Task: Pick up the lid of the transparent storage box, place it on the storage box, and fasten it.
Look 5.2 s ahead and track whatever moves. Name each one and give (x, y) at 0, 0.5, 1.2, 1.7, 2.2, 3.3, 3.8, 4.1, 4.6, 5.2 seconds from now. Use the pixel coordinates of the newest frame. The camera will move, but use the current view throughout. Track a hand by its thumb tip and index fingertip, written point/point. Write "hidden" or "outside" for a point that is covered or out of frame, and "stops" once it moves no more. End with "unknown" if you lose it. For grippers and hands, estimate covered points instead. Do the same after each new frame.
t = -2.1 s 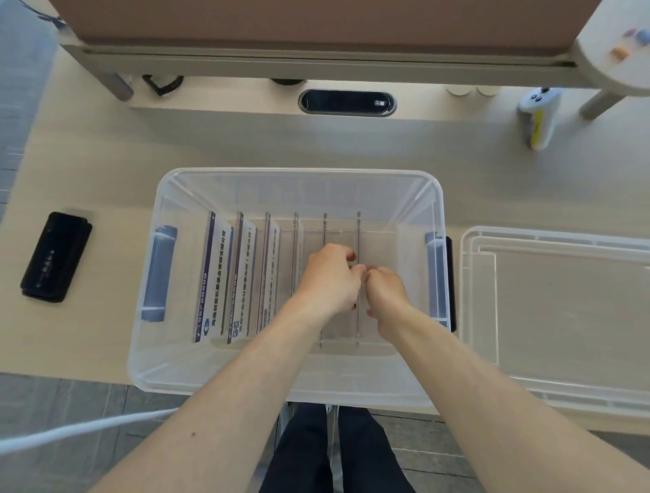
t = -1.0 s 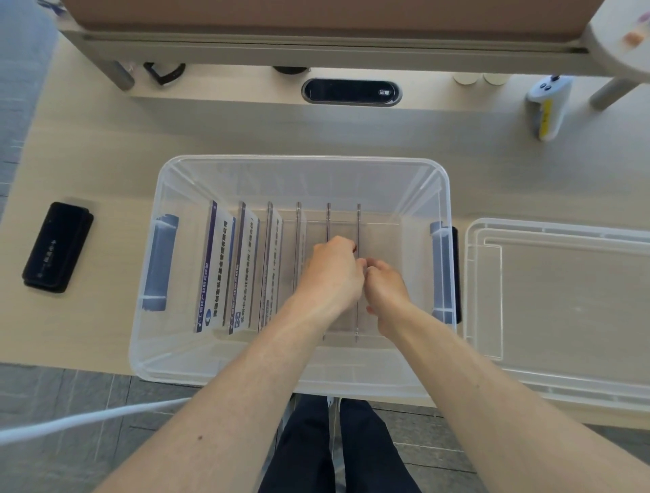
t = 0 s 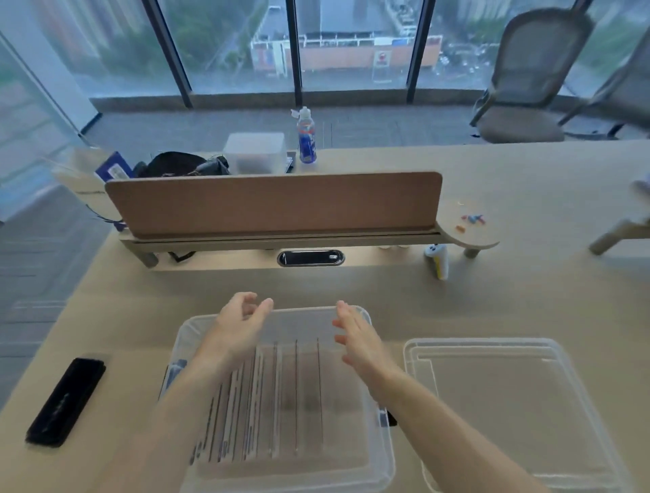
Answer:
transparent storage box lid: (508, 419) (508, 419) (508, 419) (508, 419) (508, 419) (502, 405) (532, 347) (570, 267) (500, 242) (307, 250)
left hand: (269, 298)/(258, 293) (310, 258)/(305, 259) (416, 278)/(391, 273) (459, 312)/(428, 311) (459, 349)/(439, 360) (440, 383)/(439, 383) (457, 324)/(437, 311) (482, 253)/(450, 235) (370, 251)/(335, 221) (152, 260)/(139, 236)
right hand: (339, 303)/(337, 301) (374, 274)/(369, 271) (495, 282)/(471, 282) (559, 304)/(542, 305) (599, 339)/(578, 342) (586, 391)/(578, 381) (643, 345)/(633, 321) outside (644, 211)/(627, 188) (447, 214)/(442, 197)

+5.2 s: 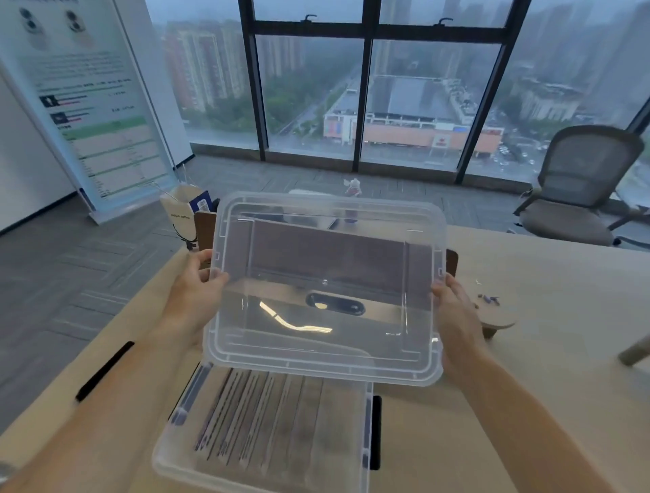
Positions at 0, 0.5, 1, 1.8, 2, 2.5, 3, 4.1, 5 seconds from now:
transparent storage box lid: (328, 287) (280, 287) (270, 270) (278, 271) (279, 289) (273, 335) (272, 367) (278, 410) (279, 412)
left hand: (224, 270)/(220, 253) (173, 273)/(170, 256) (179, 264)/(183, 255) (176, 271)/(184, 263) (172, 290)/(180, 284) (182, 296)/(178, 284) (184, 334)/(183, 327) (200, 370)/(199, 366) (204, 376)/(198, 386)
right hand: (437, 282)/(439, 269) (379, 280)/(386, 269) (358, 276)/(356, 275) (379, 293)/(372, 293) (386, 316)/(372, 311) (361, 333)/(383, 317) (358, 363)/(367, 348) (362, 412)/(362, 398) (355, 408)/(382, 425)

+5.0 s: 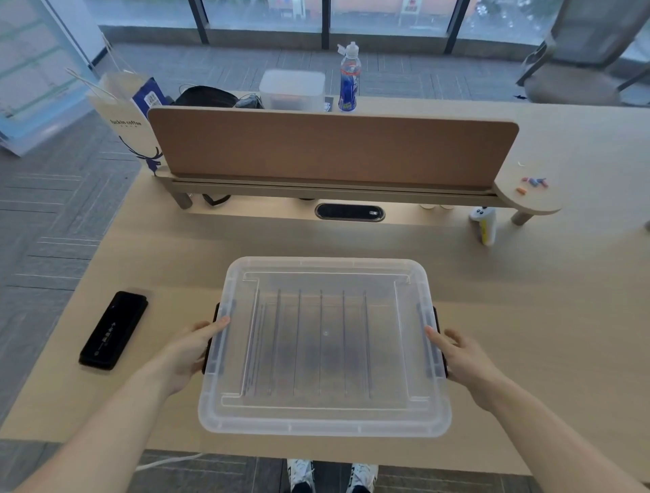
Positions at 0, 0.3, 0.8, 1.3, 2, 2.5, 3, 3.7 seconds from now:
left hand: (231, 321)/(225, 329) (230, 319)/(223, 318) (227, 321)/(218, 310) (225, 321)/(218, 312) (223, 322)/(221, 328) (260, 301)/(247, 270) (319, 335)/(317, 286) (321, 330)/(320, 282)
right hand: (421, 327)/(440, 334) (427, 328)/(428, 328) (430, 337)/(426, 325) (432, 339)/(428, 333) (433, 341)/(434, 346) (380, 324)/(403, 281) (326, 337)/(331, 292) (324, 335)/(332, 290)

